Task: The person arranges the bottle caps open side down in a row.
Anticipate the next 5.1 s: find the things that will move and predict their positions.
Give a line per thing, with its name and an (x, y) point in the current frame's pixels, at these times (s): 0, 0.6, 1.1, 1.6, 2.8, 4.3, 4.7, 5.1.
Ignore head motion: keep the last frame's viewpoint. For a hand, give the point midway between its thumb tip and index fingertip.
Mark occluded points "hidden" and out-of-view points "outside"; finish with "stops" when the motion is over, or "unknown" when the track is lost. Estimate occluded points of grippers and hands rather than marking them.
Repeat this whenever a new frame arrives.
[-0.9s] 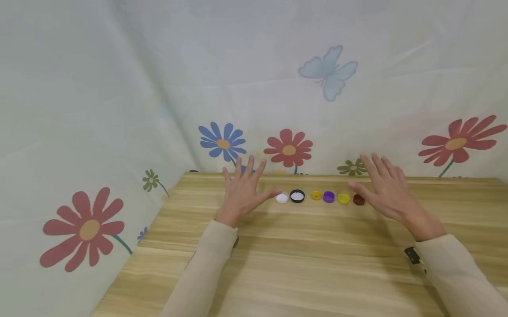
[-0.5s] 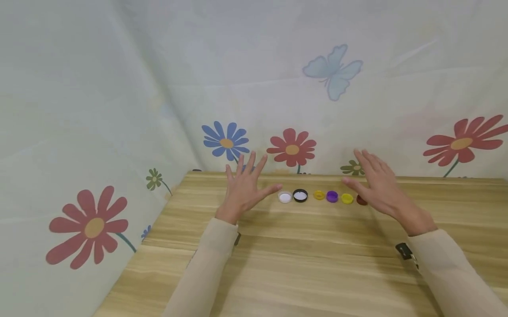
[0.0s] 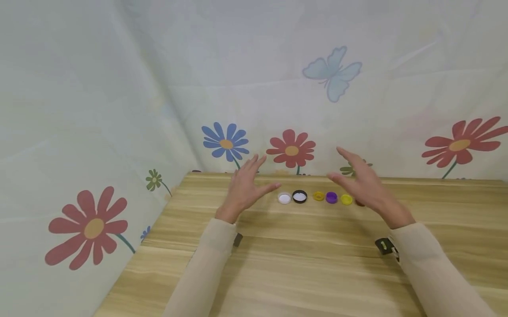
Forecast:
left hand: (267, 169) (267, 171) (269, 173) (269, 175) (272, 187) (278, 194) (277, 193) (274, 189)
right hand: (326, 160) (305, 166) (292, 170) (287, 175) (281, 186) (280, 195) (279, 194) (279, 188)

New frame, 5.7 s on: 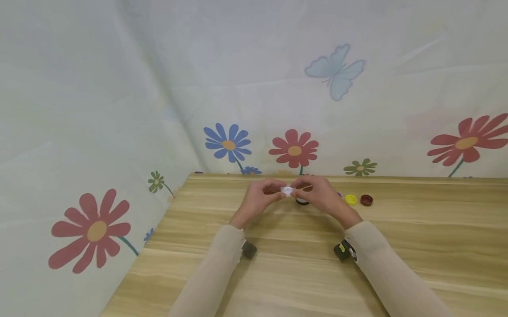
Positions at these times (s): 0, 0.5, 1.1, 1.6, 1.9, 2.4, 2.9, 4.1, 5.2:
white bottle cap: (287, 190) (288, 191) (287, 188) (288, 188) (288, 187) (286, 190) (286, 192) (284, 202) (283, 205)
left hand: (280, 189) (281, 190) (280, 188) (279, 185) (281, 187) (282, 190) (281, 193) (279, 202) (277, 205)
right hand: (285, 190) (286, 190) (286, 190) (287, 187) (287, 186) (286, 187) (283, 194) (282, 204) (282, 206)

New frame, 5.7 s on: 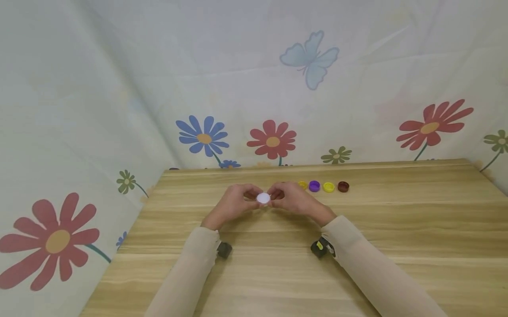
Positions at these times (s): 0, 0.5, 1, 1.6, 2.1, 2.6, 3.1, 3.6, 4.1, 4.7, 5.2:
left hand: (258, 199) (258, 199) (256, 201) (254, 200) (258, 194) (272, 183) (276, 184) (276, 190) (275, 191) (276, 189) (272, 187)
right hand: (263, 200) (264, 200) (263, 200) (263, 200) (266, 193) (278, 184) (281, 183) (280, 187) (280, 191) (280, 189) (278, 184)

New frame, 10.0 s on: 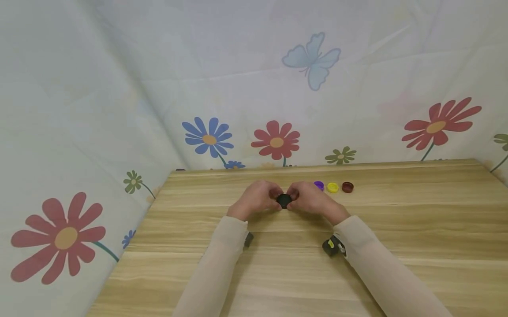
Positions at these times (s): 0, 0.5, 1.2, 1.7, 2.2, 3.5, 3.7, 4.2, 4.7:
left hand: (276, 200) (276, 199) (281, 186) (292, 183) (295, 180) (296, 188) (296, 189) (292, 185) (292, 182)
right hand: (282, 201) (282, 200) (286, 192) (295, 186) (303, 182) (300, 187) (300, 188) (297, 184) (295, 181)

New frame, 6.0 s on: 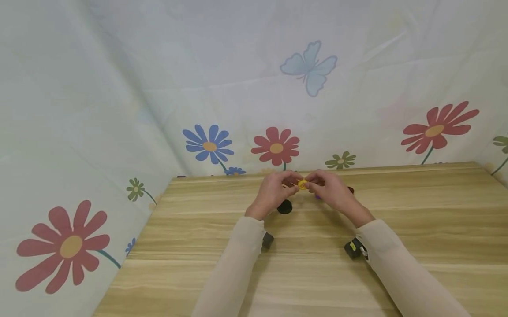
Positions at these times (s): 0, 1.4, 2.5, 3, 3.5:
orange-yellow bottle cap: (302, 185) (303, 187) (303, 195) (303, 200) (302, 202)
left hand: (294, 183) (296, 186) (295, 196) (296, 199) (295, 202)
right hand: (299, 183) (299, 187) (300, 196) (300, 199) (299, 202)

